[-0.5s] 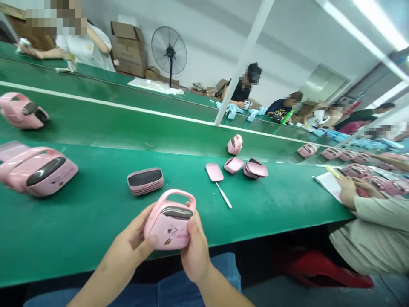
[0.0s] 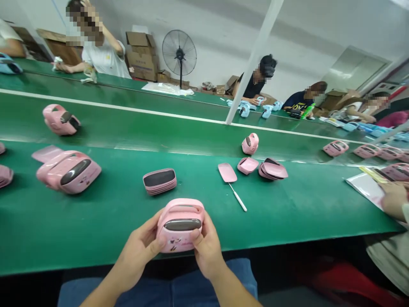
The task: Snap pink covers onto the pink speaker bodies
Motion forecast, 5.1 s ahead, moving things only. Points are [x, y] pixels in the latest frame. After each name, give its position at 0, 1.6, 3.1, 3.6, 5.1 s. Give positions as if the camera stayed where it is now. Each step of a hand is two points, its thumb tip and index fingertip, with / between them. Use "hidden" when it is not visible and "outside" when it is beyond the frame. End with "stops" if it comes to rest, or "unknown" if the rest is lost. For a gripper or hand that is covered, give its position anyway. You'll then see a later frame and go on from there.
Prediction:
pink speaker with handle: [181, 227] [167, 231] [176, 238] [165, 240] [168, 245]
left hand: [165, 234]/[172, 209] [138, 220]/[159, 215] [166, 270]/[160, 218] [168, 262]/[153, 218] [169, 280]/[166, 220]
right hand: [195, 229]/[190, 207] [206, 207]/[179, 212] [217, 219]/[206, 211] [178, 251]/[178, 226] [167, 267]/[168, 224]

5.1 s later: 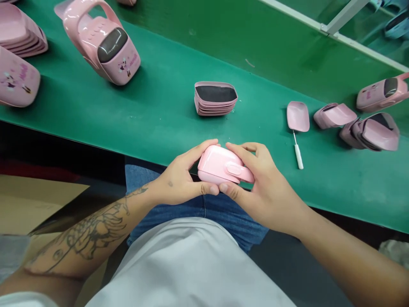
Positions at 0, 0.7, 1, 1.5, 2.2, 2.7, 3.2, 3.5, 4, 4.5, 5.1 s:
pink speaker with handle: [221, 166] [223, 164] [228, 174] [228, 172] [228, 174] [226, 172] [223, 167] [218, 155] [198, 148] [203, 146] [211, 145]
left hand: [220, 195]/[219, 141] [221, 172]/[219, 135] [234, 172]/[239, 143] [227, 178]/[238, 150] [236, 170]/[235, 153] [220, 179]/[233, 148] [216, 188]/[235, 152] [210, 171]/[215, 130] [194, 151]/[189, 127] [201, 132]/[200, 130] [221, 172]/[204, 123]
right hand: [219, 184]/[223, 146] [215, 181]/[225, 151] [215, 191]/[220, 165] [215, 187]/[218, 162] [218, 193]/[222, 152] [220, 187]/[226, 150] [218, 188]/[225, 148] [232, 176]/[255, 142] [190, 181]/[202, 160] [199, 166]/[203, 155] [215, 172]/[224, 152]

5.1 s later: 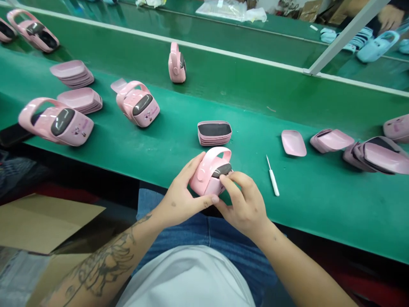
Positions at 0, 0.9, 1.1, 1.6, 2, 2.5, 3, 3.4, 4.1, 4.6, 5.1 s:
pink speaker with handle: [210, 172] [230, 183] [231, 182] [230, 180] [229, 180] [229, 179] [231, 180] [228, 179] [230, 178] [222, 170] [211, 184]
left hand: [219, 196]/[205, 154] [236, 208]/[218, 160] [231, 201]/[219, 158] [230, 198]/[218, 155] [228, 200]/[221, 157] [219, 185]/[229, 159] [222, 185]/[227, 158] [223, 196]/[222, 161] [223, 178]/[229, 157] [194, 155]/[202, 162] [215, 208]/[213, 164]
right hand: [215, 196]/[219, 179] [233, 198]/[240, 171] [230, 200]/[239, 173] [224, 197]/[240, 173] [222, 197]/[240, 174] [224, 198]/[241, 174] [226, 196]/[240, 173] [222, 197]/[231, 164] [221, 201]/[237, 163] [221, 198]/[234, 169] [212, 201]/[214, 165]

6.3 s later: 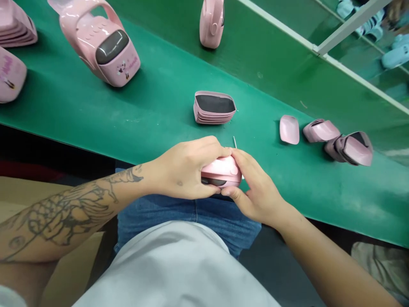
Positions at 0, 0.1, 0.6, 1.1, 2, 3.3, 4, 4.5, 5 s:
pink speaker with handle: [219, 171] [219, 171] [228, 171] [233, 178] [231, 178] [222, 153] [229, 143] [300, 174] [312, 173]
white-handled screwdriver: [235, 143] [235, 143] [235, 143] [235, 143] [235, 143] [235, 143] [230, 159] [227, 168] [245, 130]
left hand: [219, 186]/[236, 161] [221, 186]/[235, 162] [215, 192]/[232, 138] [222, 196]/[233, 158] [215, 188]/[228, 155] [169, 143]/[209, 135] [204, 127]/[223, 129] [215, 178]/[221, 172] [249, 143]/[250, 134]
right hand: [220, 195]/[225, 151] [221, 197]/[226, 150] [235, 191]/[248, 156] [227, 196]/[247, 165] [227, 196]/[251, 167] unknown

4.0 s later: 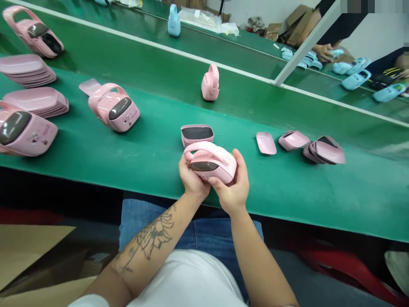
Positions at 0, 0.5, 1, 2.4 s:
pink speaker with handle: [210, 162] [267, 177] [278, 176] [255, 175]
white-handled screwdriver: [218, 177] [215, 185] [224, 149] [235, 153]
left hand: [190, 152]/[206, 151] [207, 195]/[213, 188] [231, 160]/[231, 152] [258, 193]/[266, 172]
right hand: [213, 178]/[236, 150] [251, 184]/[280, 162] [266, 184]/[294, 161] [259, 190]/[260, 162]

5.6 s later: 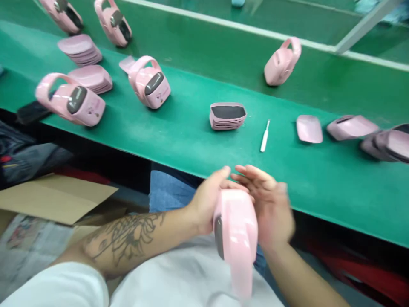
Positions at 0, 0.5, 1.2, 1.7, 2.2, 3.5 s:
pink speaker with handle: [235, 235] [239, 167] [394, 84] [344, 58] [347, 66] [347, 66]
pink speaker with handle: [281, 63] [281, 63] [281, 63] [281, 63] [296, 48] [206, 64]
left hand: [232, 163]/[253, 200] [227, 145]/[236, 150] [273, 135]/[275, 115] [222, 113]/[226, 88] [226, 129]/[236, 101] [200, 61]/[208, 66]
right hand: [277, 191]/[243, 175] [221, 188]/[266, 161] [354, 96]/[390, 93] [336, 58]/[347, 59] [296, 37]/[301, 38] [242, 101]/[244, 106]

